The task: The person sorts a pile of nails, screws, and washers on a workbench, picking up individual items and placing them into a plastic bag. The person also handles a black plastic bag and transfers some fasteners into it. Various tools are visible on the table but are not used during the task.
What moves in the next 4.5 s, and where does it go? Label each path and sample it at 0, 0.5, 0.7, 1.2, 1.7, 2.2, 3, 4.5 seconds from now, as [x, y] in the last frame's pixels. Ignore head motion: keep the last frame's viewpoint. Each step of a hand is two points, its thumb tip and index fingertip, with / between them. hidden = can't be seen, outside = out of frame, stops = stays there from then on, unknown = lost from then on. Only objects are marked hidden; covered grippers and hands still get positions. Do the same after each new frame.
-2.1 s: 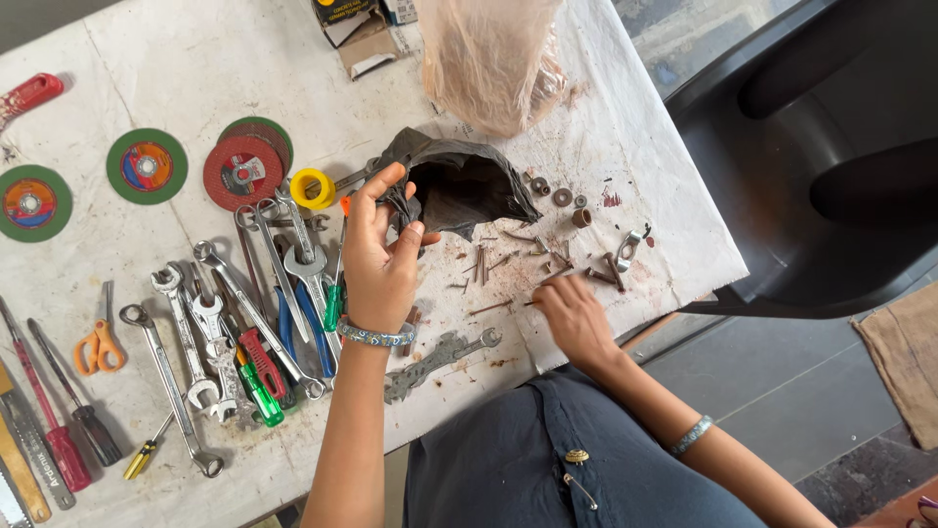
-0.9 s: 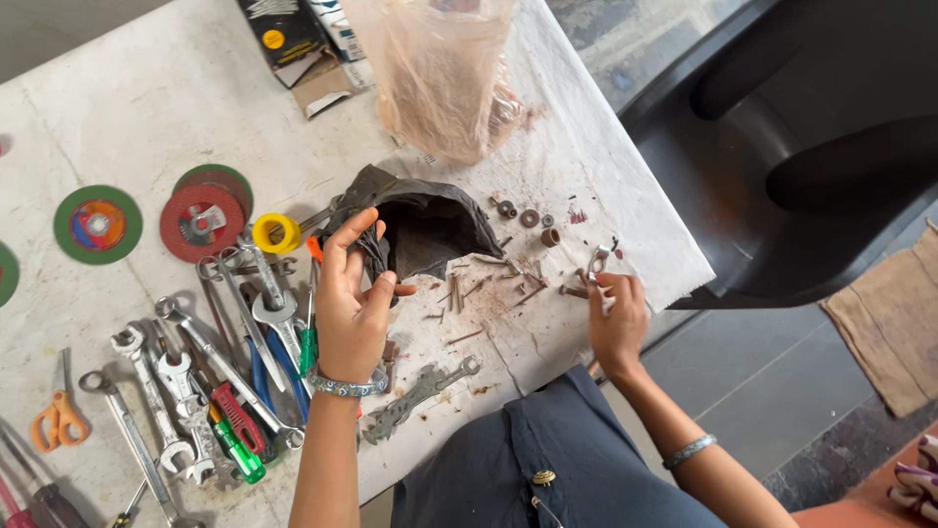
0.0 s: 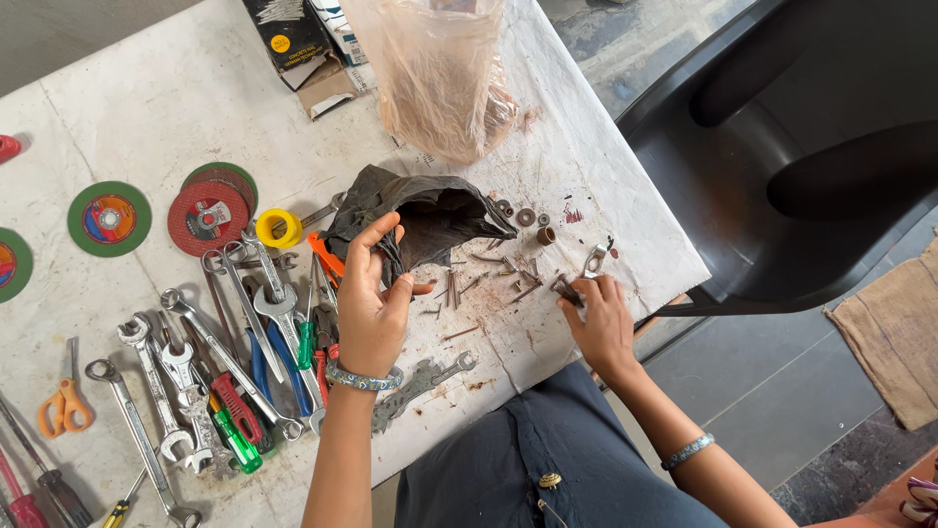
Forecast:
black plastic bag: [421, 217] [420, 223] [422, 227] [419, 233] [420, 236] [424, 223] [411, 226] [417, 235]
rusty bolt: [569, 292] [564, 294] [556, 286] [466, 275] hidden hidden hidden hidden
short rusty metal sleeve: [545, 235] [545, 235] [545, 235] [545, 235] [552, 245] [527, 269] [533, 315] [533, 315]
left hand: [406, 276]/[392, 218] [404, 282]/[389, 225] [405, 286]/[390, 229] [409, 289]/[396, 235] [403, 273]/[387, 215] [379, 245]/[342, 191] [370, 245]/[322, 195] [389, 288]/[368, 229]
right hand: [565, 302]/[577, 287] [559, 301]/[561, 283] [565, 291]/[556, 284] [486, 270]/[463, 259] [546, 256]/[547, 236] [544, 262]/[540, 246] [517, 257]/[514, 246] [451, 272]/[426, 209]

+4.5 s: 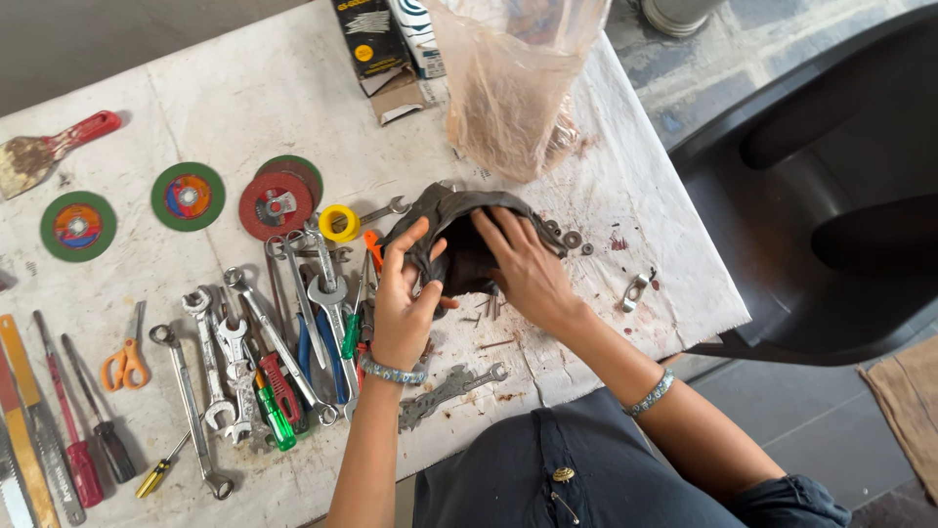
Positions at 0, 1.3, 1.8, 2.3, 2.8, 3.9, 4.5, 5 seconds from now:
black plastic bag: [469, 235] [464, 243] [498, 242] [494, 240] [485, 230] [479, 230] [477, 228] [471, 233]
bunch of rusty nails: [491, 305] [491, 305] [491, 305] [515, 319] [491, 298] [471, 269] [479, 297] [484, 324]
left hand: [438, 282]/[425, 224] [447, 292]/[430, 262] [456, 251]/[430, 205] [449, 264]/[425, 200] [434, 230]/[406, 164] [431, 232]/[406, 166] [431, 244]/[405, 173] [423, 247]/[398, 175]
right hand: [495, 274]/[480, 211] [557, 269]/[525, 265] [521, 310]/[501, 298] [518, 318]/[522, 311] [491, 292]/[494, 288] [470, 276]/[466, 264] [469, 304]/[468, 296] [486, 327]/[486, 322]

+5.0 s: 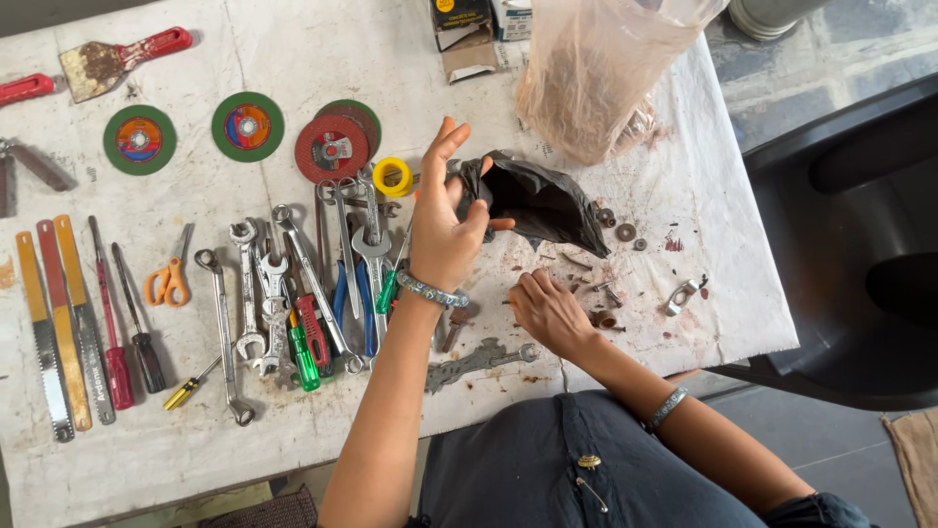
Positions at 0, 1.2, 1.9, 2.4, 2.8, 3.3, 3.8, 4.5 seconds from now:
bunch of rusty nails: [514, 299] [529, 267] [550, 241] hidden hidden hidden hidden hidden
left hand: [478, 207]/[467, 127] [478, 217]/[473, 133] [481, 222]/[477, 140] [482, 220]/[478, 137] [474, 220]/[464, 139] [477, 220]/[466, 142] [483, 227]/[475, 147] [479, 236]/[474, 162]
right hand: [516, 303]/[517, 297] [525, 285]/[527, 277] [542, 244]/[544, 237] [548, 271]/[551, 262] [591, 254]/[593, 243] [576, 268]/[580, 257] [581, 281]/[590, 268] [523, 277]/[528, 279]

